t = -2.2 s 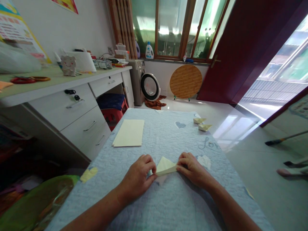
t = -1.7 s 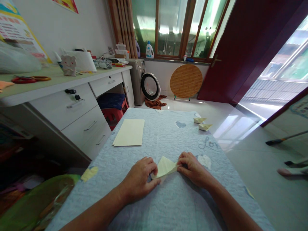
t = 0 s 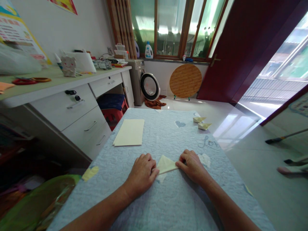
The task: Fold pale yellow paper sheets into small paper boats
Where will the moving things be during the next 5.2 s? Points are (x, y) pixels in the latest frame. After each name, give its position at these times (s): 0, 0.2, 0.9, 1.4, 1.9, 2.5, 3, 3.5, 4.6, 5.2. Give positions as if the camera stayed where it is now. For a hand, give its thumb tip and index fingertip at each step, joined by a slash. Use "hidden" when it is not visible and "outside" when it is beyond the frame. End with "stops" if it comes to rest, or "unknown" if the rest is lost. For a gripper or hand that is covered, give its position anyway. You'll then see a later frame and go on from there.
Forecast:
left hand: (158, 170)/(155, 173) (157, 170)/(155, 173) (157, 170)/(169, 165) (161, 176)/(170, 173) (156, 176)/(163, 177) (161, 168)/(161, 161) (153, 171)/(161, 154) (151, 174)/(165, 174) (157, 175)/(155, 166) (159, 174)/(157, 173)
right hand: (177, 162)/(180, 166) (177, 162)/(179, 166) (177, 161)/(180, 165) (183, 158)/(182, 158) (170, 166)/(167, 169) (165, 168)/(166, 168) (167, 169)/(165, 153) (181, 164)/(177, 148) (179, 163)/(176, 158) (170, 171)/(168, 149)

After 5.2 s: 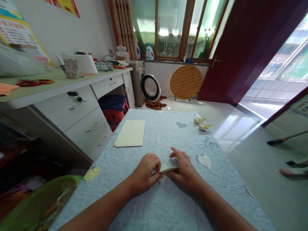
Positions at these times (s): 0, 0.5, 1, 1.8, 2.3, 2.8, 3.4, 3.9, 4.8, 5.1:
folded pale yellow paper: (167, 168) (168, 166) (169, 159) (166, 160) (159, 153) (160, 168) (164, 164) stops
left hand: (160, 175)/(158, 174) (163, 170)/(157, 175) (158, 155)/(154, 162) (161, 157)/(160, 159) (152, 149)/(151, 152) (159, 161)/(160, 161) (166, 169)/(163, 160) stops
right hand: (171, 172)/(169, 150) (173, 171)/(169, 167) (173, 167)/(172, 160) (166, 170)/(166, 158) (173, 169)/(170, 156) (163, 178)/(162, 163) (165, 171)/(168, 163) (166, 173)/(167, 171) stops

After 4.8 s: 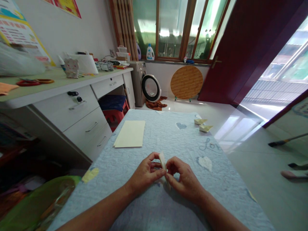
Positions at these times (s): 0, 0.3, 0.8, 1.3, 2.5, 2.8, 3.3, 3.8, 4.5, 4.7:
folded pale yellow paper: (164, 166) (164, 165) (169, 165) (169, 163) (172, 165) (170, 167) (168, 165) (168, 167) (169, 168) (171, 168)
left hand: (167, 172)/(164, 161) (168, 171)/(164, 160) (172, 164)/(169, 157) (171, 162)/(167, 153) (174, 165)/(171, 154) (172, 164)/(172, 155) (170, 163)/(168, 154) (168, 164)/(170, 159) (168, 168)/(169, 163) (166, 172)/(170, 162)
right hand: (167, 174)/(168, 173) (167, 174)/(168, 173) (171, 168)/(170, 166) (171, 167)/(171, 165) (171, 165)/(173, 165) (173, 165)/(173, 165) (172, 168)/(171, 166) (175, 168)/(172, 166) (176, 169)/(174, 168) (178, 169)/(175, 167)

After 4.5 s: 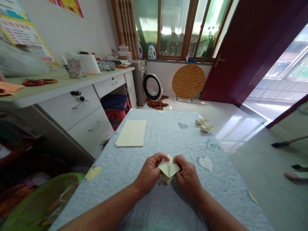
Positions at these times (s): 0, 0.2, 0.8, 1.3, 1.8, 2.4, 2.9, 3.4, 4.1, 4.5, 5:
folded pale yellow paper: (169, 168) (171, 168) (166, 169) (168, 171) (172, 169) (170, 164) stops
left hand: (168, 168)/(169, 163) (166, 171)/(171, 162) (167, 160)/(164, 151) (169, 163)/(167, 153) (170, 164)/(169, 157) (167, 159)/(163, 166) (168, 162)/(165, 165) (168, 163)/(166, 165) (164, 161)/(165, 160) (163, 159)/(163, 161) (163, 158)/(163, 161)
right hand: (176, 169)/(174, 168) (178, 169)/(175, 167) (174, 166)/(170, 163) (170, 162)/(174, 169) (175, 157)/(175, 165) (173, 160)/(176, 166) (174, 159)/(177, 165) (173, 160)/(176, 164) (173, 159)/(175, 161) stops

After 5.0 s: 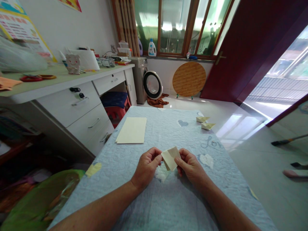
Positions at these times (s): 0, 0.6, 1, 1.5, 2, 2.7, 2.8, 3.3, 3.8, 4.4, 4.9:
left hand: (164, 155)/(164, 158) (165, 153)/(163, 160) (167, 156)/(163, 156) (169, 157)/(170, 155) (167, 166)/(170, 165) (170, 165)/(171, 167) (170, 166)/(171, 168) (171, 166)/(170, 154) (173, 164)/(166, 146) (166, 161)/(165, 148) (169, 159)/(171, 160)
right hand: (174, 157)/(175, 159) (174, 157)/(175, 160) (174, 157)/(176, 159) (170, 163)/(172, 156) (172, 162)/(175, 155) (169, 164)/(175, 151) (169, 165)/(175, 150) (169, 167)/(173, 151) (170, 164)/(174, 150) (177, 168)/(173, 149) (174, 159)/(176, 167)

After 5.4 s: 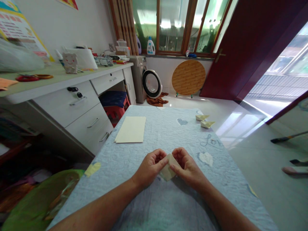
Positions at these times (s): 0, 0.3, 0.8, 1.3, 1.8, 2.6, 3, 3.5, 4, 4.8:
folded pale yellow paper: (168, 169) (168, 168) (168, 170) (168, 170) (168, 171) (167, 172) (165, 170) (168, 165) (167, 158) (168, 167)
left hand: (171, 158)/(168, 162) (171, 158)/(168, 161) (172, 159)/(169, 164) (170, 158)/(169, 164) (170, 158)/(169, 161) (171, 161)/(168, 164) (166, 153)/(165, 163) (169, 157)/(164, 163) (165, 153)/(163, 158) (157, 171)/(163, 171)
right hand: (170, 164)/(172, 159) (171, 165)/(172, 163) (173, 163)/(174, 166) (173, 163)/(173, 167) (172, 163)/(173, 167) (169, 162)/(172, 168) (169, 164)/(175, 170) (171, 164)/(175, 170) (175, 158)/(176, 166) (180, 167)/(174, 169)

